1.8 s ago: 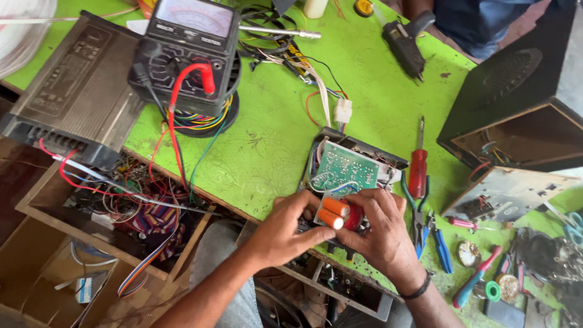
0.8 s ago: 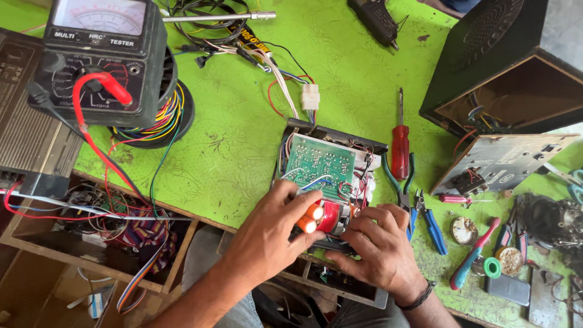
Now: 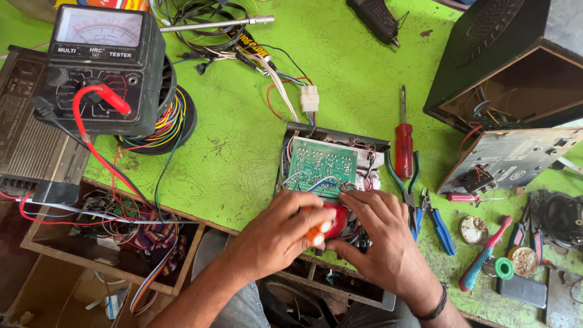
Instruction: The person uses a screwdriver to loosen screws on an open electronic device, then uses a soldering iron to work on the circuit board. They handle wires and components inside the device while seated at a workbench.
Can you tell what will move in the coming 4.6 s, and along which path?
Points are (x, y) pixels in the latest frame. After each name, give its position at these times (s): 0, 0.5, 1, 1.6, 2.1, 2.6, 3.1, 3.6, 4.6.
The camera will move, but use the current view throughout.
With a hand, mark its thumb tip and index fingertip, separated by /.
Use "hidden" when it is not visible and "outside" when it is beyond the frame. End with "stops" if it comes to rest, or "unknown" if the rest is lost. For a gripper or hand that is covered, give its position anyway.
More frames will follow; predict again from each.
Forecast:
green circuit board with orange capacitors and red transformer: (333, 221) (334, 218) (353, 211) (356, 214) (341, 216) (339, 215) (344, 223) (341, 221) (338, 202)
left hand: (319, 240)/(332, 209) (316, 230)/(312, 183) (339, 216)/(338, 188) (326, 252)/(318, 242) (330, 262)/(322, 245) (343, 239)/(316, 167) (347, 254)/(344, 190) (342, 251)/(336, 188) (332, 211)/(321, 156)
right hand: (331, 246)/(343, 198) (329, 237)/(348, 200) (348, 229)/(377, 191) (350, 225)/(382, 194) (338, 228)/(361, 191) (363, 236)/(362, 204) (361, 244)/(362, 233) (361, 249)/(357, 245) (334, 236)/(361, 199)

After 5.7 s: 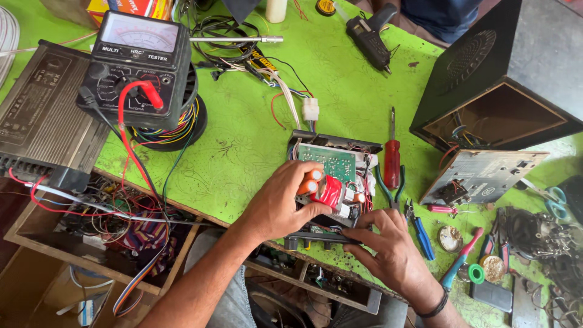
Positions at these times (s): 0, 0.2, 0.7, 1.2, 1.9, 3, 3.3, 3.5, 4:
green circuit board with orange capacitors and red transformer: (330, 194) (331, 192) (332, 190) (340, 180) (340, 182) (336, 179) stops
left hand: (332, 215)/(319, 168) (333, 209)/(319, 162) (333, 201)/(322, 158) (345, 164)/(324, 144) (335, 182)/(325, 143) (333, 186)/(340, 170) (337, 182)/(342, 167) stops
right hand: (349, 252)/(349, 233) (356, 246)/(361, 220) (357, 251)/(367, 229) (367, 206)/(373, 195) (380, 205)/(379, 195) (376, 199)/(380, 177) (361, 208)/(363, 181) (361, 206)/(362, 181) (360, 203)/(361, 179)

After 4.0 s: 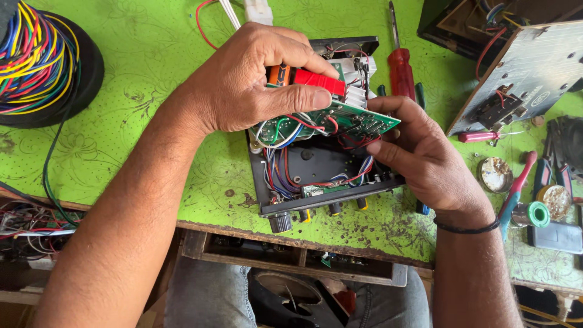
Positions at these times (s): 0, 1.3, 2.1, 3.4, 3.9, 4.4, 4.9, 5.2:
left hand: (328, 110)/(331, 86) (329, 110)/(332, 82) (326, 106)/(330, 79) (248, 115)/(273, 48) (249, 115)/(270, 63) (251, 117)/(275, 57) (263, 115)/(287, 51) (271, 89)/(290, 46)
right hand: (370, 147)/(366, 108) (388, 150)/(391, 103) (368, 147)/(364, 110) (366, 146)/(362, 108) (366, 146)/(362, 109) (367, 146)/(361, 109) (388, 143)/(378, 104) (519, 167)/(511, 174)

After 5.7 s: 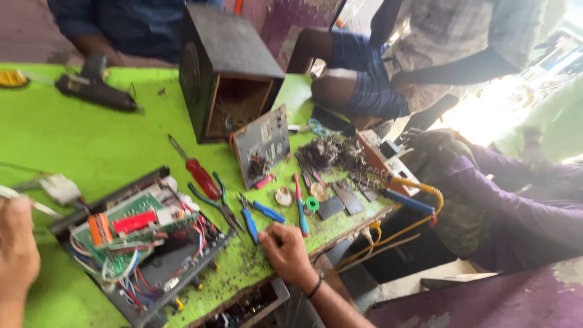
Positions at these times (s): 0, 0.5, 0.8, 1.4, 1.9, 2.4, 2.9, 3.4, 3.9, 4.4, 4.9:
green circuit board with orange capacitors and red transformer: (137, 232) (137, 232) (137, 232) (137, 232) (137, 232) (137, 232) (137, 232) (137, 232) (151, 233) stops
blue-handled soldering iron: (392, 195) (392, 195) (392, 195) (392, 195) (363, 209) (336, 200) (343, 205) (345, 210) (346, 213) (346, 217) (337, 208)
left hand: (30, 211)/(37, 208) outside/(9, 216) outside/(10, 215) outside/(12, 224) outside (8, 205)/(7, 221) (6, 206)/(3, 224) (34, 187)/(26, 188) (169, 242)/(183, 212) (183, 230)/(181, 216) (188, 233)/(180, 218)
right hand: (260, 234)/(269, 243) (265, 235)/(271, 244) (264, 242)/(270, 247) (413, 211)/(414, 203) (367, 211)/(375, 209) (335, 202)/(342, 197) (341, 206)/(347, 201) (346, 221)/(346, 216) (340, 222)/(339, 214) (334, 222)/(343, 217) (324, 210)/(333, 207)

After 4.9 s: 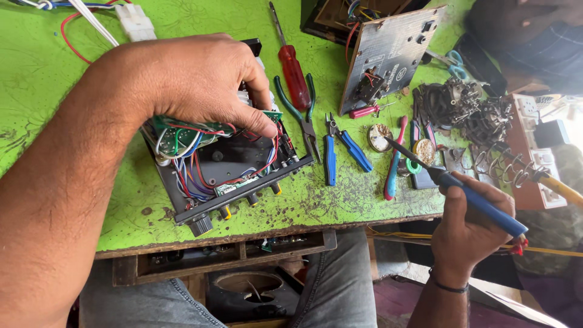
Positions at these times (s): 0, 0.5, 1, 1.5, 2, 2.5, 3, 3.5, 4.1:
green circuit board with orange capacitors and red transformer: (217, 118) (215, 118) (213, 119) (209, 122) (207, 121) stops
blue-handled soldering iron: (455, 186) (450, 181) (450, 182) (394, 216) (354, 191) (353, 190) (358, 189) (343, 200) (344, 199)
left hand: (269, 141)/(263, 115) (270, 139)/(265, 100) (257, 136)/(264, 94) (239, 131)/(256, 101) (234, 131)/(250, 99) (235, 133)/(258, 105) (234, 132)/(258, 105) (236, 133)/(250, 114) (234, 133)/(249, 117)
right hand: (456, 185)/(472, 187) (452, 183)/(466, 183) (451, 181)/(465, 181) (407, 234)/(428, 230) (358, 205)/(384, 191) (355, 205)/(385, 191) (361, 202)/(392, 192) (345, 214)/(369, 206) (347, 213)/(372, 204)

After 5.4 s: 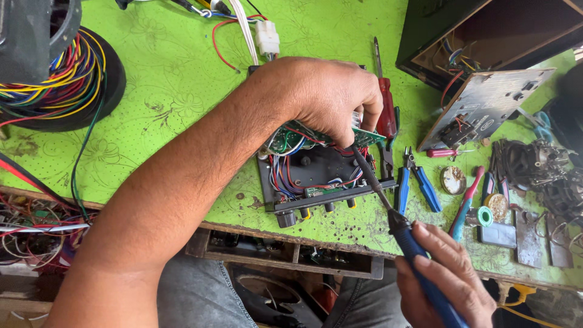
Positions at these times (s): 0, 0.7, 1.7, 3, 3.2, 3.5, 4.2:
blue-handled soldering iron: (410, 244) (434, 237) (437, 237) (443, 241) (453, 245) (521, 254) (444, 116)
left hand: (336, 150)/(363, 133) (341, 142)/(367, 130) (342, 145)/(367, 133) (345, 143)/(367, 127) (344, 142)/(368, 127) (343, 144)/(366, 127) (351, 147)/(381, 118)
right hand: (399, 257)/(424, 255) (427, 248)/(448, 245) (427, 250)/(452, 243) (437, 253)/(461, 249) (453, 263)/(478, 261) (482, 269)/(500, 266) (372, 152)/(392, 132)

